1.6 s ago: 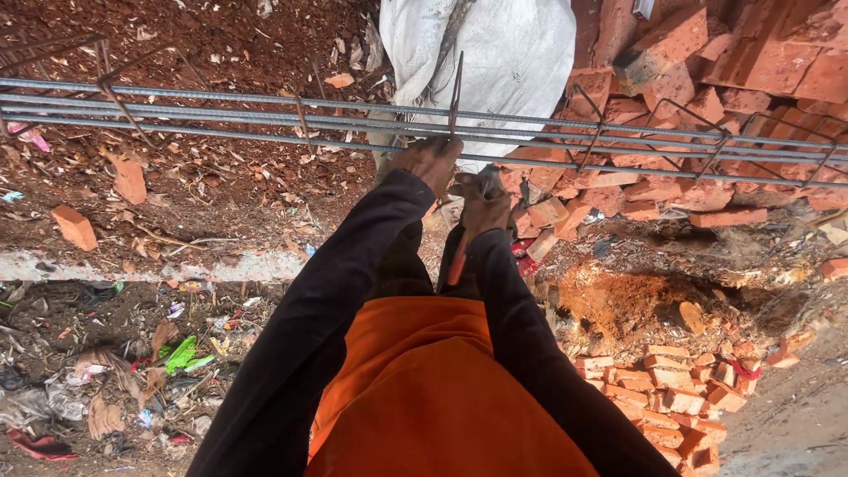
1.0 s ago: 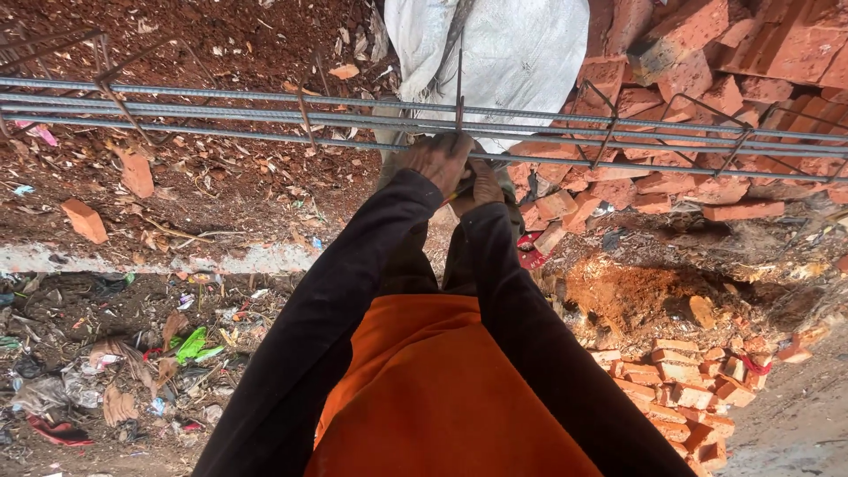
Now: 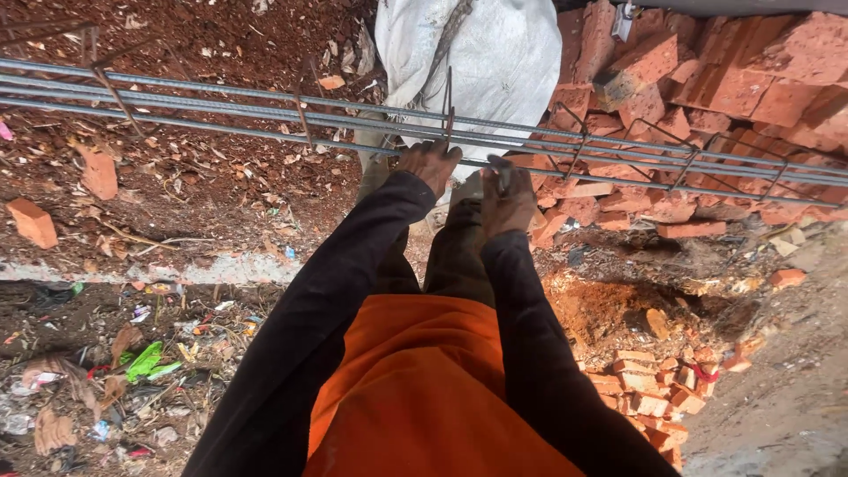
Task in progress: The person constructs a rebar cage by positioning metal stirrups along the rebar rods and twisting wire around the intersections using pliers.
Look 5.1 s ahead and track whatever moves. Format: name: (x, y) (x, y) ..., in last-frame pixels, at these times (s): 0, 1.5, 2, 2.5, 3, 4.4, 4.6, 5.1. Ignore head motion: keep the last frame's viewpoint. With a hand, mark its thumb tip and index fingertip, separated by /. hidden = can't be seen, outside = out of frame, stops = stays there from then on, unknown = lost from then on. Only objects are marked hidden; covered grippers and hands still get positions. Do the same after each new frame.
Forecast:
red-handled pliers: (501, 179) (497, 200) (498, 220) (467, 206) (531, 292) (482, 193) stops
rusty metal stirrup: (448, 111) (461, 113) (461, 116) (458, 118) (477, 117) (491, 123) stops
left hand: (441, 166)/(457, 151) (447, 170)/(445, 163) (454, 175)/(453, 168) (455, 181)/(455, 166) (467, 177)/(472, 160) (470, 162)/(476, 162) stops
right hand: (493, 168)/(494, 161) (469, 174)/(465, 171) (484, 213)/(490, 201) (466, 225)/(462, 201) (524, 293)/(535, 293) (471, 180)/(483, 188) (483, 177)/(489, 185) (469, 182)/(488, 180)

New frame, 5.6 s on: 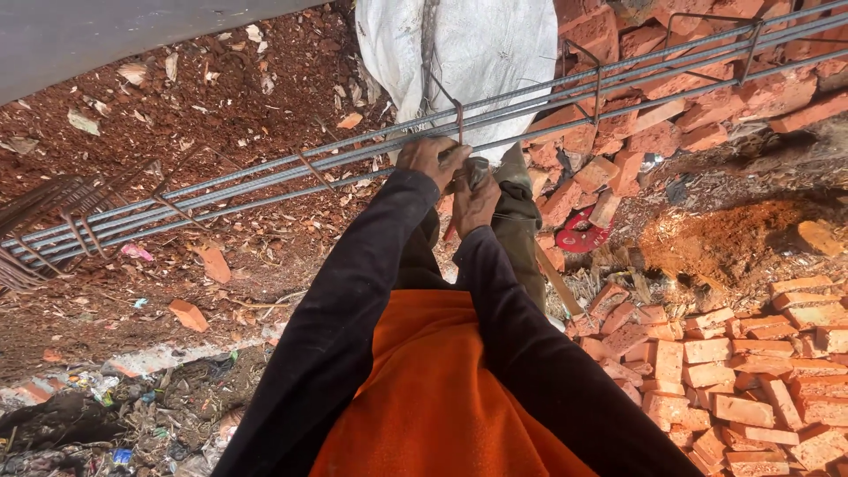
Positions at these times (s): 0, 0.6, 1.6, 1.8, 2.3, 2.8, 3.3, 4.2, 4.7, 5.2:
red-handled pliers: (468, 192) (450, 226) (463, 217) (462, 209) (495, 185) (507, 171) (475, 213) (473, 214) (480, 201) (469, 212)
rusty metal stirrup: (450, 109) (451, 108) (448, 112) (447, 108) (450, 108) (444, 106) (430, 122) stops
left hand: (466, 151)/(458, 151) (461, 147)/(455, 155) (456, 148)/(447, 151) (456, 145)/(447, 145) (459, 141)/(448, 151) (457, 139)/(447, 150) (440, 154)/(436, 154) (359, 319)/(333, 303) (402, 276)/(400, 235) (444, 202)/(449, 189)
right hand: (458, 162)/(460, 173) (467, 165)/(462, 169) (460, 213)/(463, 191) (458, 209)/(461, 210) (522, 197)/(528, 180) (519, 193)/(524, 158) (495, 204)/(480, 239) (481, 224)/(480, 245) (495, 233)/(514, 215) (486, 226)/(480, 247)

